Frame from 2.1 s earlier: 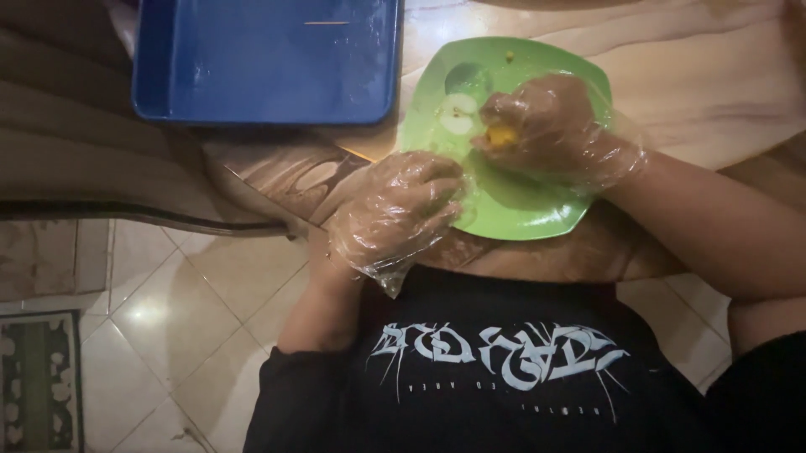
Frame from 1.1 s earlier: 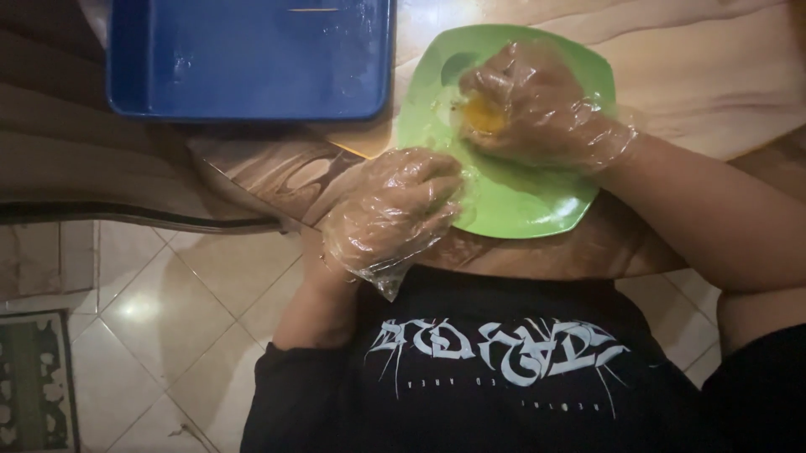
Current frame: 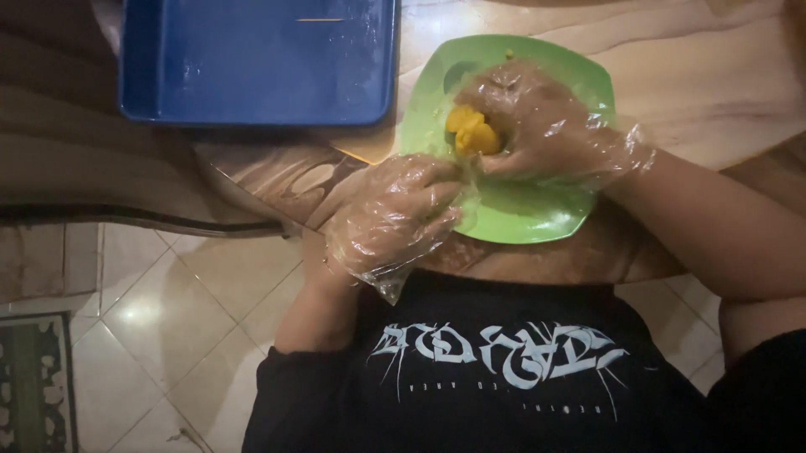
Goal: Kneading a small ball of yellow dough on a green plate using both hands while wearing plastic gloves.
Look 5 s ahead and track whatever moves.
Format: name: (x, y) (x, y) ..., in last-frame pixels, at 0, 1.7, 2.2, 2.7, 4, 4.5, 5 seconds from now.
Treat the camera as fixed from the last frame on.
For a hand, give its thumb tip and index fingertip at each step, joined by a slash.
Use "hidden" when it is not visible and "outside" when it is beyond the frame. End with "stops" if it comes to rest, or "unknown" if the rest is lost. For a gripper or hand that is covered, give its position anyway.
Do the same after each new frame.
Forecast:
left hand: (459, 206)/(464, 191) (567, 125)/(548, 117) (556, 119)/(560, 103) (583, 155)/(575, 139) (575, 129)/(598, 102) (581, 145)/(560, 151) (590, 165)/(596, 125)
right hand: (473, 161)/(453, 99) (559, 29)/(540, 22) (566, 14)/(554, 18) (551, 29)/(548, 30) (562, 18)/(555, 30) (572, 15)/(563, 22) (572, 6)/outside

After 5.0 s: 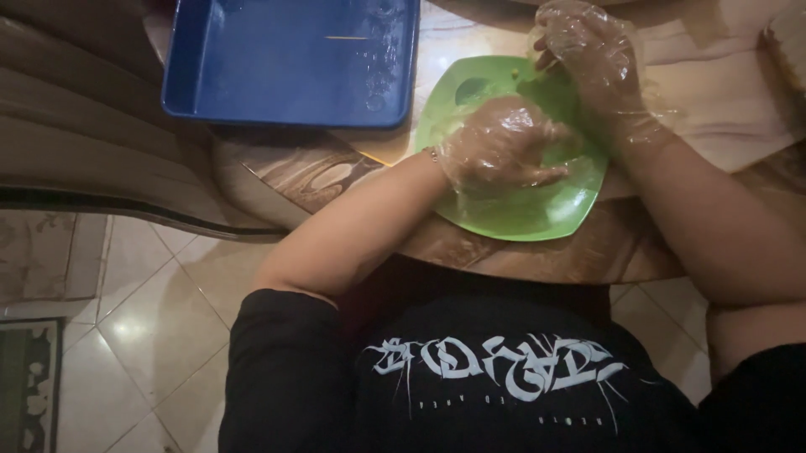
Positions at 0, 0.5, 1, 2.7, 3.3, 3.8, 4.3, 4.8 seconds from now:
left hand: (568, 169)/(573, 136) (540, 172)/(545, 102) (542, 122)/(543, 141) (544, 127)/(555, 147) (561, 114)/(551, 150) (551, 119)/(550, 142) (550, 134)/(545, 145) (556, 117)/(535, 153)

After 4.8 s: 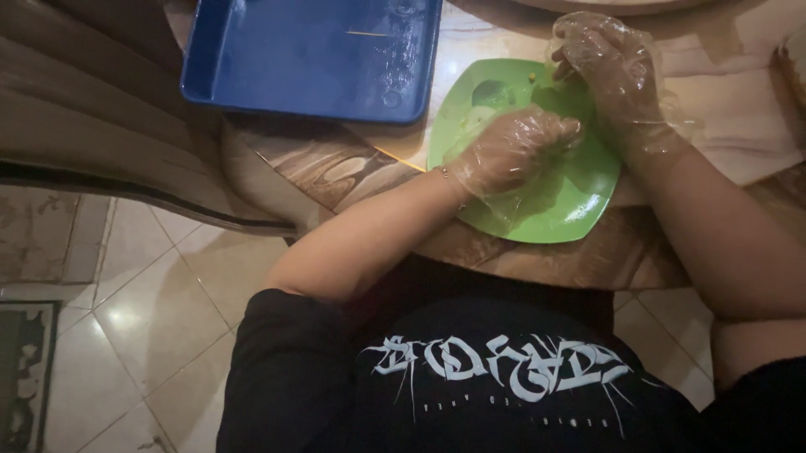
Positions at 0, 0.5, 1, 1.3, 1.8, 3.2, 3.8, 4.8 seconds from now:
yellow dough ball: hidden hidden (501, 157) (493, 172) (513, 142) (530, 143) (534, 135) (547, 119)
left hand: (576, 122)/(552, 157) (566, 167)/(606, 108) (483, 192)/(497, 173) (474, 194)/(487, 177) (471, 196)/(480, 180) (470, 198)/(475, 175) (470, 200)/(475, 186) (469, 199)/(476, 182)
right hand: (571, 36)/(562, 29) (576, 41)/(565, 28) (491, 187)/(465, 136) (498, 192)/(480, 152) (496, 157)/(483, 127) (521, 104)/(520, 112) (530, 176)/(511, 102) (537, 114)/(535, 105)

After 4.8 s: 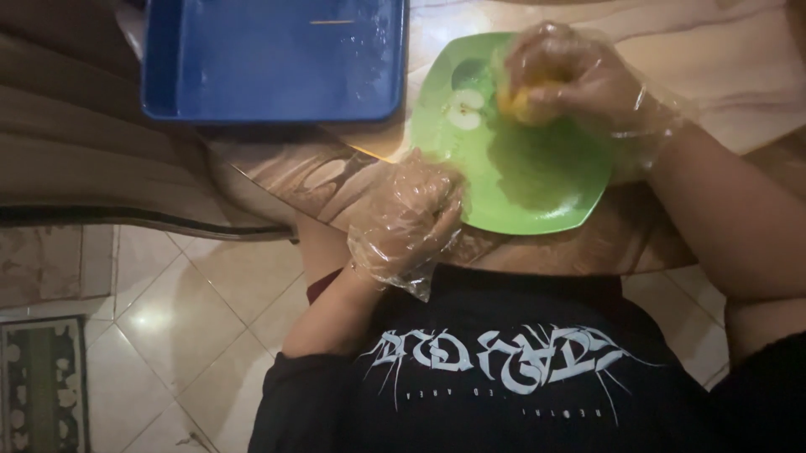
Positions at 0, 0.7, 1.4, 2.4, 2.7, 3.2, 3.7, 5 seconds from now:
yellow dough ball: (528, 102) (513, 146) (518, 112) (519, 137) (506, 108) (488, 129) (494, 135) (512, 126)
right hand: (516, 98)/(514, 88) (522, 172)/(511, 124) (502, 130)/(511, 93) (489, 134)/(510, 123) (523, 111)/(514, 79) (463, 130)/(462, 102) (469, 140)/(478, 118) (485, 122)/(499, 113)

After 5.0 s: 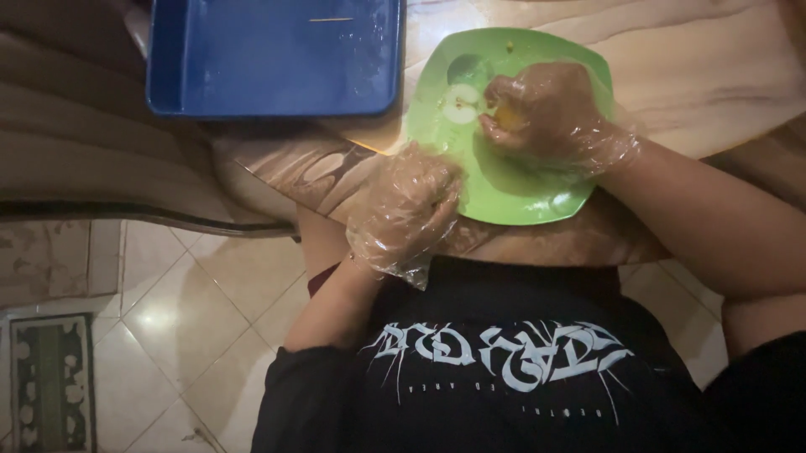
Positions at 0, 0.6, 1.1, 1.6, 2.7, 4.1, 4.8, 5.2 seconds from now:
yellow dough ball: (508, 116) (502, 119) (500, 149) (493, 143) (510, 115) (516, 100) (502, 120) (517, 111)
right hand: (480, 112)/(494, 103) (482, 119)/(484, 80) (484, 160)/(473, 114) (469, 151)/(479, 129) (479, 109)/(478, 78) (490, 110)/(486, 61) (472, 113)/(489, 108) (478, 109)/(484, 82)

